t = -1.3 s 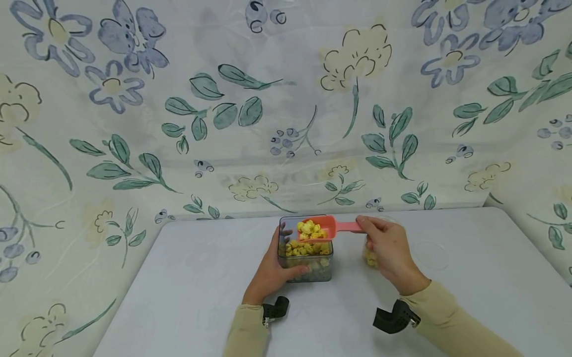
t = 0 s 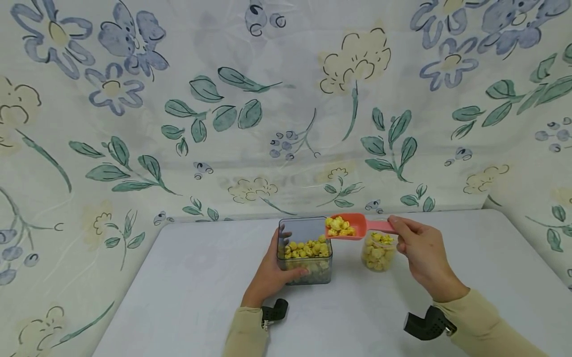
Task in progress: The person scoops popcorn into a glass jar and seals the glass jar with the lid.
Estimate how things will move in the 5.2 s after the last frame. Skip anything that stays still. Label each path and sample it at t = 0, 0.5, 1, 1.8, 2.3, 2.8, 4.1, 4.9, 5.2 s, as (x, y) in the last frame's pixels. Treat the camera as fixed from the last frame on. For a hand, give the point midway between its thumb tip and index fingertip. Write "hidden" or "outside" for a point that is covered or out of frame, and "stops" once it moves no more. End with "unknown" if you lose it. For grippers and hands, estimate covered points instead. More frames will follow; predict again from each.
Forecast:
pink plastic scoop: (359, 226) (371, 228) (385, 227) (406, 227) (415, 227) (418, 227) (417, 220) (380, 218) (364, 215)
right hand: (373, 217) (384, 219) (398, 220) (419, 220) (429, 220) (437, 217) (439, 209) (398, 201) (376, 198)

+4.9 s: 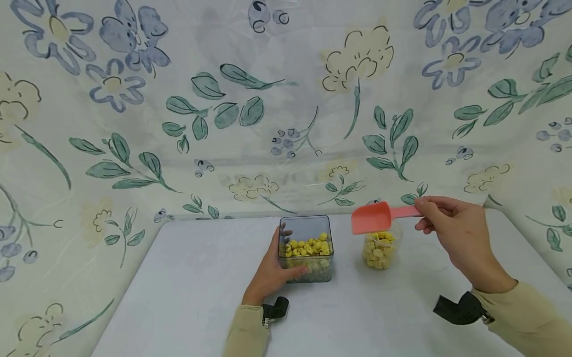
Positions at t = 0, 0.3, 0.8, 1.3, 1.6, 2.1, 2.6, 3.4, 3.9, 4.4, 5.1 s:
pink plastic scoop: (382, 216) (365, 214) (346, 219) (327, 222) (325, 225) (319, 246) (321, 244) (320, 240) (321, 239) (319, 238) (315, 238)
right hand: (399, 199) (378, 196) (351, 201) (317, 206) (308, 210) (293, 224) (295, 223) (304, 225) stops

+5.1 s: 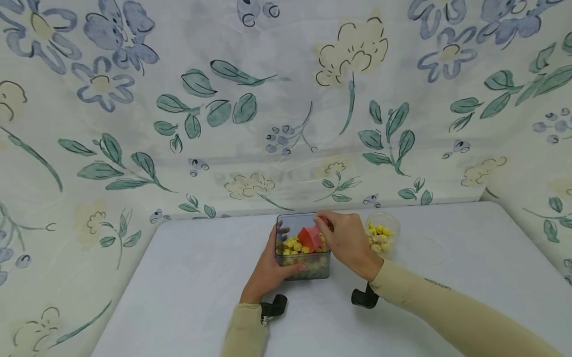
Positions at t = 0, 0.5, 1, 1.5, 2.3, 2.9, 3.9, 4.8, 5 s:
right hand: (299, 221) (299, 218) (296, 224) (296, 226) (305, 219) (313, 216) (317, 213) (322, 218) (324, 218)

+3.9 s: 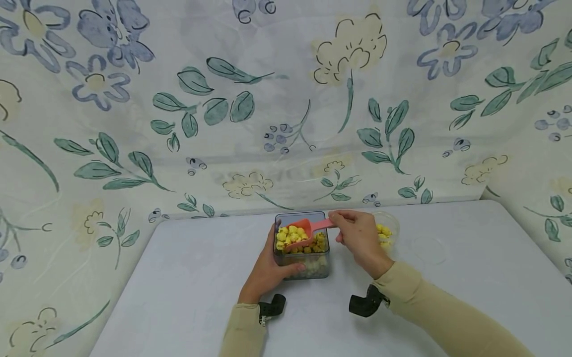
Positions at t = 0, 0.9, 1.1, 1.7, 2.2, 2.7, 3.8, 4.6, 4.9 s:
pink plastic scoop: (307, 230) (309, 232) (312, 232) (317, 230) (323, 229) (327, 228) (351, 222) (373, 221) (381, 219)
right hand: (316, 212) (320, 217) (322, 217) (327, 217) (333, 217) (338, 213) (364, 209) (388, 210) (395, 209)

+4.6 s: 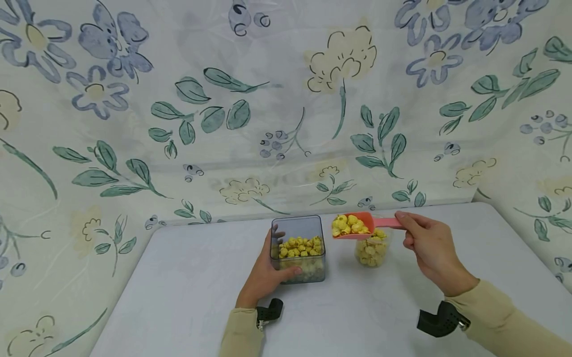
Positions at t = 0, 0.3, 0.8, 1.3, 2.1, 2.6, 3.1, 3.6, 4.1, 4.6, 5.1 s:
pink plastic scoop: (367, 223) (375, 221) (388, 221) (397, 220) (406, 220) (410, 221) (410, 222) (410, 221) (414, 219) (416, 216) (409, 215)
right hand: (381, 212) (388, 211) (402, 211) (411, 212) (422, 209) (427, 209) (427, 206) (428, 203) (435, 201) (437, 200) (428, 202)

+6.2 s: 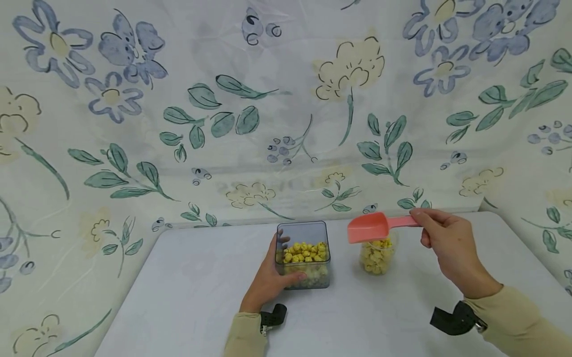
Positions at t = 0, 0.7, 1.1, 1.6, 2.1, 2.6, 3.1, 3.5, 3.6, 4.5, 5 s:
pink plastic scoop: (380, 226) (358, 229) (347, 231) (335, 234) (322, 240) (316, 244) stops
right hand: (396, 209) (371, 210) (360, 211) (345, 215) (329, 220) (316, 229) (309, 238) (304, 241) (304, 242) (313, 237) (322, 237)

